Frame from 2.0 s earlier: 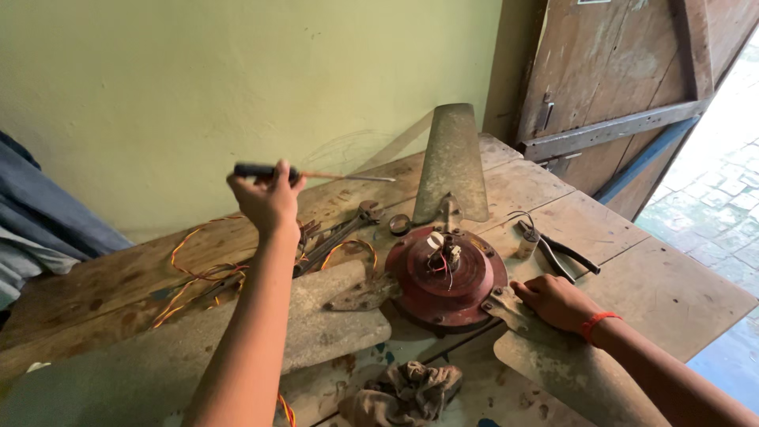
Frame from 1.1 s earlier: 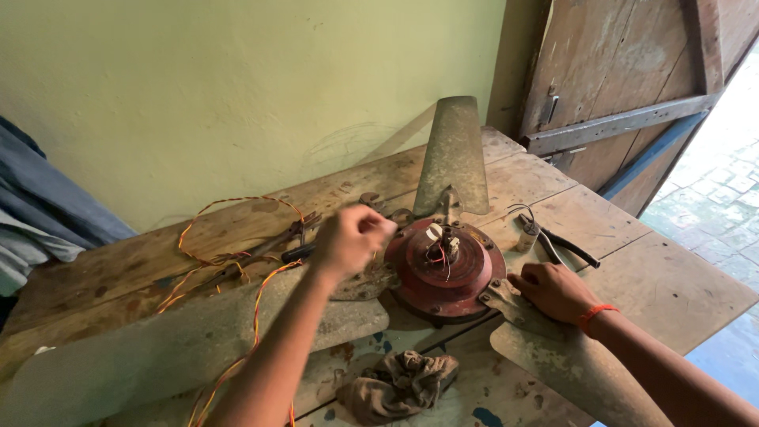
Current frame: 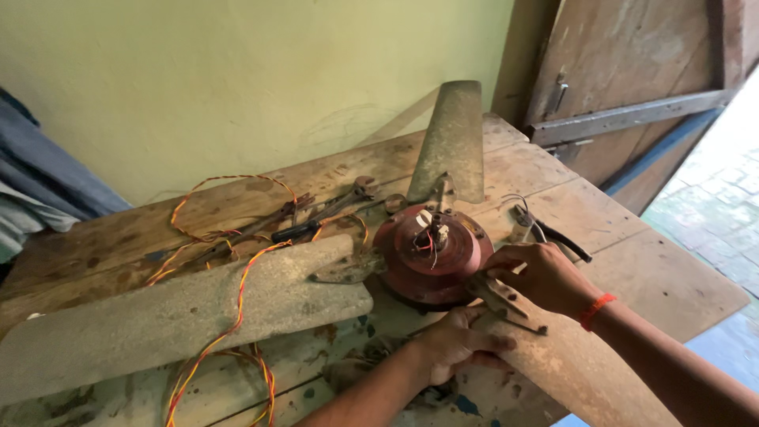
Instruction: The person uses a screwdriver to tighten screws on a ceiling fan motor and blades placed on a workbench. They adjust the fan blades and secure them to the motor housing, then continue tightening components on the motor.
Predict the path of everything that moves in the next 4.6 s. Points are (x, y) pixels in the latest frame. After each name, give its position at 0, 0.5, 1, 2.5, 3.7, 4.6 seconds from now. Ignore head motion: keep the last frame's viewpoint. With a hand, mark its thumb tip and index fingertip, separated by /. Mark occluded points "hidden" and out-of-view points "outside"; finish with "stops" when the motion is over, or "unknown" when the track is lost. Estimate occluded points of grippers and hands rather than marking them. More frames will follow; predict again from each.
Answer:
left hand: (510, 342)/(515, 318) (504, 331)/(515, 314) (507, 328)/(505, 314) stops

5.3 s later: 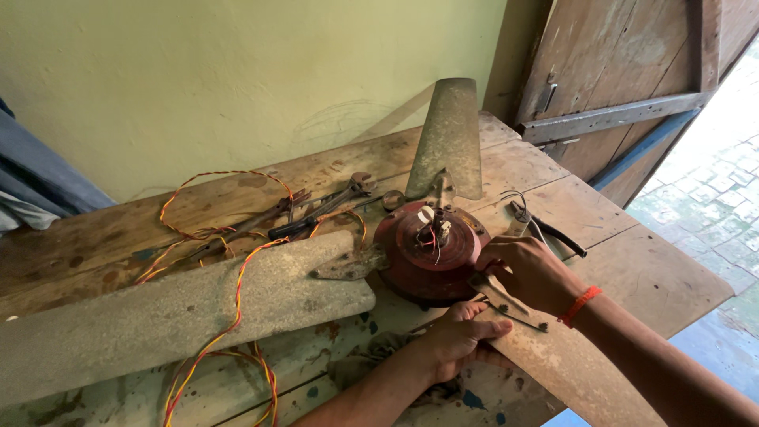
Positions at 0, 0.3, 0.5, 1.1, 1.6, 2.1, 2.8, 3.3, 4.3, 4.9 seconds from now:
dusty fan blade with bracket: (581, 368) (583, 370) (584, 368) (586, 369) (585, 367) (586, 365) (625, 423) outside outside outside
left hand: (510, 318)/(499, 308) (510, 320)/(492, 309) (510, 320)/(511, 315) stops

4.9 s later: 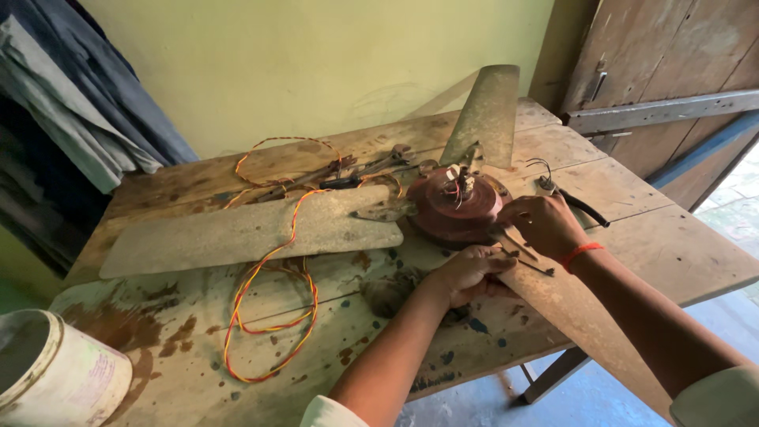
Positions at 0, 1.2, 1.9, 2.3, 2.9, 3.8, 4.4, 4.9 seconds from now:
dusty fan blade with bracket: (591, 323) (593, 292) (598, 300) (600, 304) (566, 346) stops
left hand: (512, 258)/(522, 260) (517, 254)/(528, 257) (518, 255)/(527, 260) (518, 258)/(526, 258) (471, 232)/(460, 221) (160, 303)/(160, 299) (193, 270)/(196, 269) (460, 236)/(457, 234)
right hand: (512, 217)/(501, 217) (498, 229)/(502, 224) (499, 230)/(500, 227) (504, 227)/(504, 222) (489, 207)/(468, 215) (375, 231)/(363, 239) (402, 219)/(392, 232) (538, 213)/(528, 213)

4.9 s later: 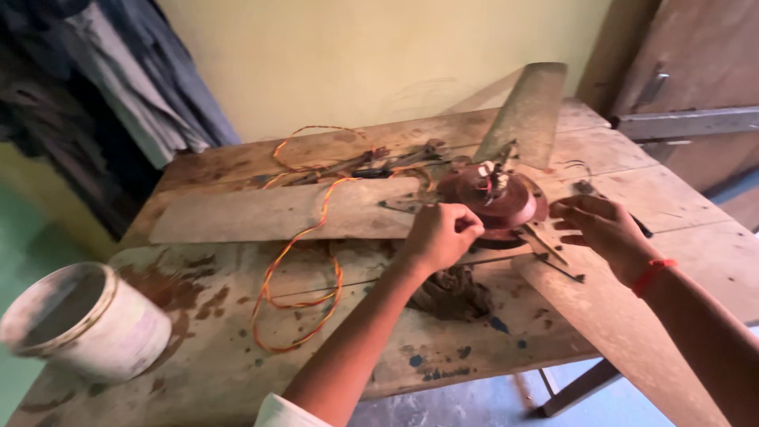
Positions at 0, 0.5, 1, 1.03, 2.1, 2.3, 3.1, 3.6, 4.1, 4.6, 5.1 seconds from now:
dusty fan blade with bracket: (617, 326) (655, 345) (653, 343) (654, 342) (655, 341) (655, 342) (661, 340) stops
left hand: (480, 226)/(477, 224) (515, 219)/(520, 219) (524, 225)/(524, 222) (524, 225)/(524, 223) (532, 228)/(515, 224) (533, 226)/(515, 220) (529, 229)/(520, 220) (531, 227)/(515, 222) (533, 224)/(524, 220) (537, 230)/(513, 221) (531, 225)/(525, 219)
right hand: (565, 210)/(555, 210) (612, 259)/(618, 285) (606, 249)/(630, 292) (606, 250)/(630, 292) (602, 249)/(621, 291) stops

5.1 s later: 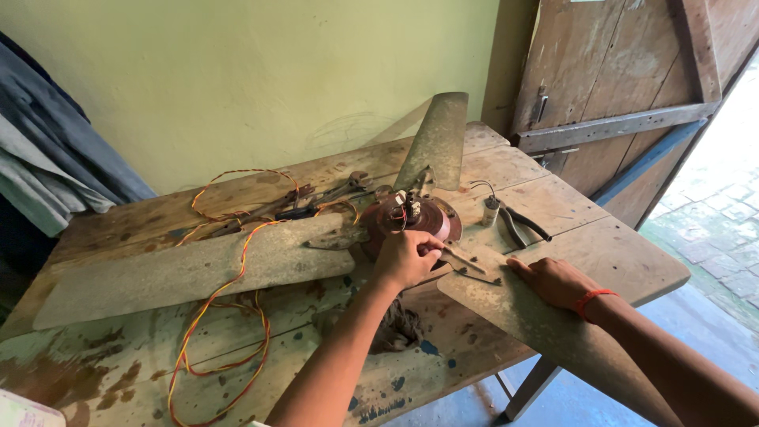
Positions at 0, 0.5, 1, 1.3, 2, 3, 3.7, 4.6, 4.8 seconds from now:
dusty fan blade with bracket: (563, 337) (561, 336) (560, 335) (562, 335) (568, 333) (540, 297) (555, 306) (604, 310) (620, 298)
left hand: (444, 249)/(439, 244) (448, 252)/(435, 248) (448, 255)/(431, 247) (450, 250)/(432, 248) (447, 235)/(432, 239) (140, 344)/(139, 341) (150, 361)/(152, 348) (399, 255)/(394, 251) (493, 241)/(480, 232)
right hand: (511, 259)/(533, 295) (510, 260)/(531, 293) (509, 259)/(529, 295) (511, 260)/(528, 292) (512, 257)/(535, 292) (517, 258)/(523, 274) (538, 267)/(515, 249) (539, 253)/(556, 269) (546, 259)/(553, 261)

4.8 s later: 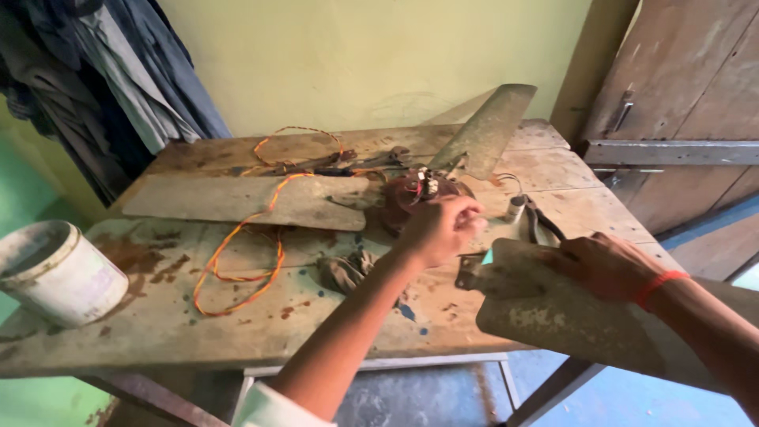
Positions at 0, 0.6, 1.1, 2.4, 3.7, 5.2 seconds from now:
dusty fan blade with bracket: (623, 318) (632, 256) (573, 182) (559, 176) stops
small cylindrical capacitor with wires: (516, 209) (516, 209) (516, 209) (516, 209) (514, 212) (374, 177)
left hand: (485, 223)/(477, 213) (531, 227)/(530, 235) (561, 209)/(561, 211) (431, 200)/(439, 203) (363, 179)/(356, 173) (351, 181)/(347, 165)
right hand: (547, 257)/(560, 264) (553, 208)/(565, 188) (613, 203)/(615, 212) (534, 173)/(535, 159) (516, 221)/(508, 208) (419, 140)/(415, 132)

